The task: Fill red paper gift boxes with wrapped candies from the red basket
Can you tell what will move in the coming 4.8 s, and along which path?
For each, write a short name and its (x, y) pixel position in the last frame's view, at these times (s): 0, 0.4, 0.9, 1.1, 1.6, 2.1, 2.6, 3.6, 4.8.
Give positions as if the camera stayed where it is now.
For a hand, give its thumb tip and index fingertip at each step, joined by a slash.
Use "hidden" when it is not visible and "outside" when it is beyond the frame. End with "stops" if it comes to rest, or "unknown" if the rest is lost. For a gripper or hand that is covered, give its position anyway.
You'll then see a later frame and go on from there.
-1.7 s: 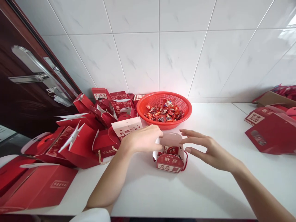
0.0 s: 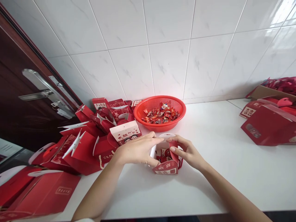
small red gift box with cord handle: (166, 158) (166, 157) (168, 160) (168, 159) (166, 158) (164, 158) (172, 150) (232, 124) (228, 116)
left hand: (161, 166)/(167, 143) (163, 160)/(163, 149) (167, 168)/(166, 146) (163, 168)/(165, 141) (170, 168)/(173, 149) (163, 159)/(155, 147) (174, 150)/(168, 144) (177, 151)/(178, 146) (180, 162)/(183, 160)
right hand: (170, 147)/(166, 143) (172, 146)/(167, 144) (167, 153)/(164, 145) (168, 154)/(165, 138) (170, 151)/(171, 133) (172, 148)/(167, 150) (173, 156)/(170, 140) (233, 119)/(244, 115) unknown

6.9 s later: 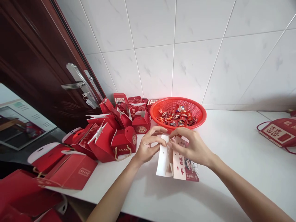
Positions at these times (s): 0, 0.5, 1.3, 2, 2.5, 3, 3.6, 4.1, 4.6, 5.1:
pink and red gift box with cartoon couple: (179, 160) (203, 194) (198, 183) (162, 144) (163, 147) (165, 152) (165, 155) (167, 155) (168, 149) (168, 151)
left hand: (166, 142)/(166, 149) (173, 150)/(175, 152) (171, 161)/(167, 163) (150, 129)/(148, 130) (157, 131)/(153, 130) (157, 132)/(155, 134) (162, 139)/(164, 133) (152, 146)/(164, 134) (153, 140)/(162, 130) (162, 140)/(167, 139)
right hand: (170, 141)/(171, 141) (183, 146)/(184, 148) (185, 154)/(188, 155) (175, 144)/(178, 148) (176, 146)/(179, 151) (172, 133)/(180, 136) (170, 138)/(181, 142) (186, 146)/(182, 146) (180, 136)/(176, 136) (190, 121)/(191, 125)

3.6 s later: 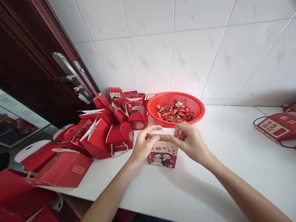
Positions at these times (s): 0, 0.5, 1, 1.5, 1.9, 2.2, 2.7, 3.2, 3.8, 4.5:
left hand: (159, 135)/(162, 129) (149, 143)/(161, 130) (150, 136)/(160, 126) (160, 137)/(165, 135) (159, 136)/(163, 133) (160, 137)/(165, 132) (157, 138)/(163, 135) (144, 124)/(149, 116) (176, 113)/(180, 112) (187, 110)/(185, 113)
right hand: (167, 134)/(178, 138) (184, 143)/(180, 142) (178, 132)/(174, 132) (188, 117)/(189, 121) (188, 121)/(202, 127) (195, 116)/(193, 120) (190, 120)/(184, 114) (186, 112)/(186, 109) (191, 110)/(189, 106) (192, 110)/(190, 107)

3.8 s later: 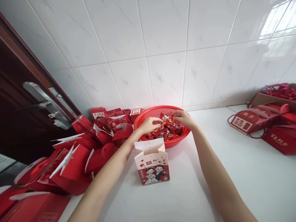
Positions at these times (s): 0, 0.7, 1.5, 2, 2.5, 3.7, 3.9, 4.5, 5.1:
red and white wrapped candy packets: hidden (171, 117) (169, 117) (169, 111) (168, 114) (168, 113) (168, 113) (168, 112) (169, 114)
left hand: (160, 125)/(165, 123) (170, 120)/(170, 123) (171, 115)/(170, 116) (172, 116)/(171, 114) (167, 115)/(166, 114) (168, 115)/(167, 112) (167, 114)/(167, 112) unknown
right hand: (174, 120)/(172, 116) (174, 119)/(172, 117) (170, 117)/(173, 117) (171, 113)/(175, 113) (171, 117)/(171, 113) (170, 115)/(172, 113) (171, 113)/(175, 112) (174, 111)/(176, 111) (171, 115)/(175, 112)

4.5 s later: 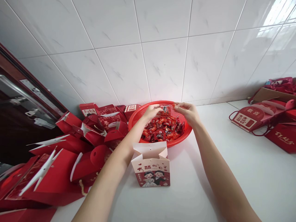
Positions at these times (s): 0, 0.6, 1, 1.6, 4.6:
red and white wrapped candy packets: (166, 109) (168, 111) (170, 112) (174, 111) (177, 108)
right hand: (173, 108)/(176, 108) (170, 112)/(174, 109) (169, 113)/(172, 110) (172, 108)/(177, 109) (175, 105)/(179, 106)

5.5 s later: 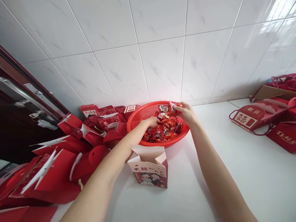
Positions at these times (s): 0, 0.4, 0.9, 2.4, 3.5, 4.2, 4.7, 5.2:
pink and red gift box with cartoon couple: (149, 168) (149, 168) (149, 168) (152, 169) (150, 176) (153, 182) stops
red and white wrapped candy packets: (174, 108) (175, 107) (176, 108) (153, 137) (149, 161) (144, 159) (151, 170) (147, 175)
small dark red wrapped candy: hidden (159, 115) (147, 108) (133, 145) (132, 155) (128, 155) (131, 155) (131, 156)
left hand: (159, 126)/(161, 125) (159, 118)/(160, 116) (151, 109)/(150, 104) (137, 149)/(142, 151) (133, 163)/(139, 167) (137, 169)/(135, 168) (130, 167)/(137, 165) (130, 168)/(137, 165)
right hand: (171, 105)/(177, 107) (171, 105)/(177, 106) (171, 104)/(179, 107) (151, 135)/(155, 136) (160, 153)/(149, 161) (145, 153)/(146, 159) (159, 161)/(146, 167) (147, 171)/(141, 182)

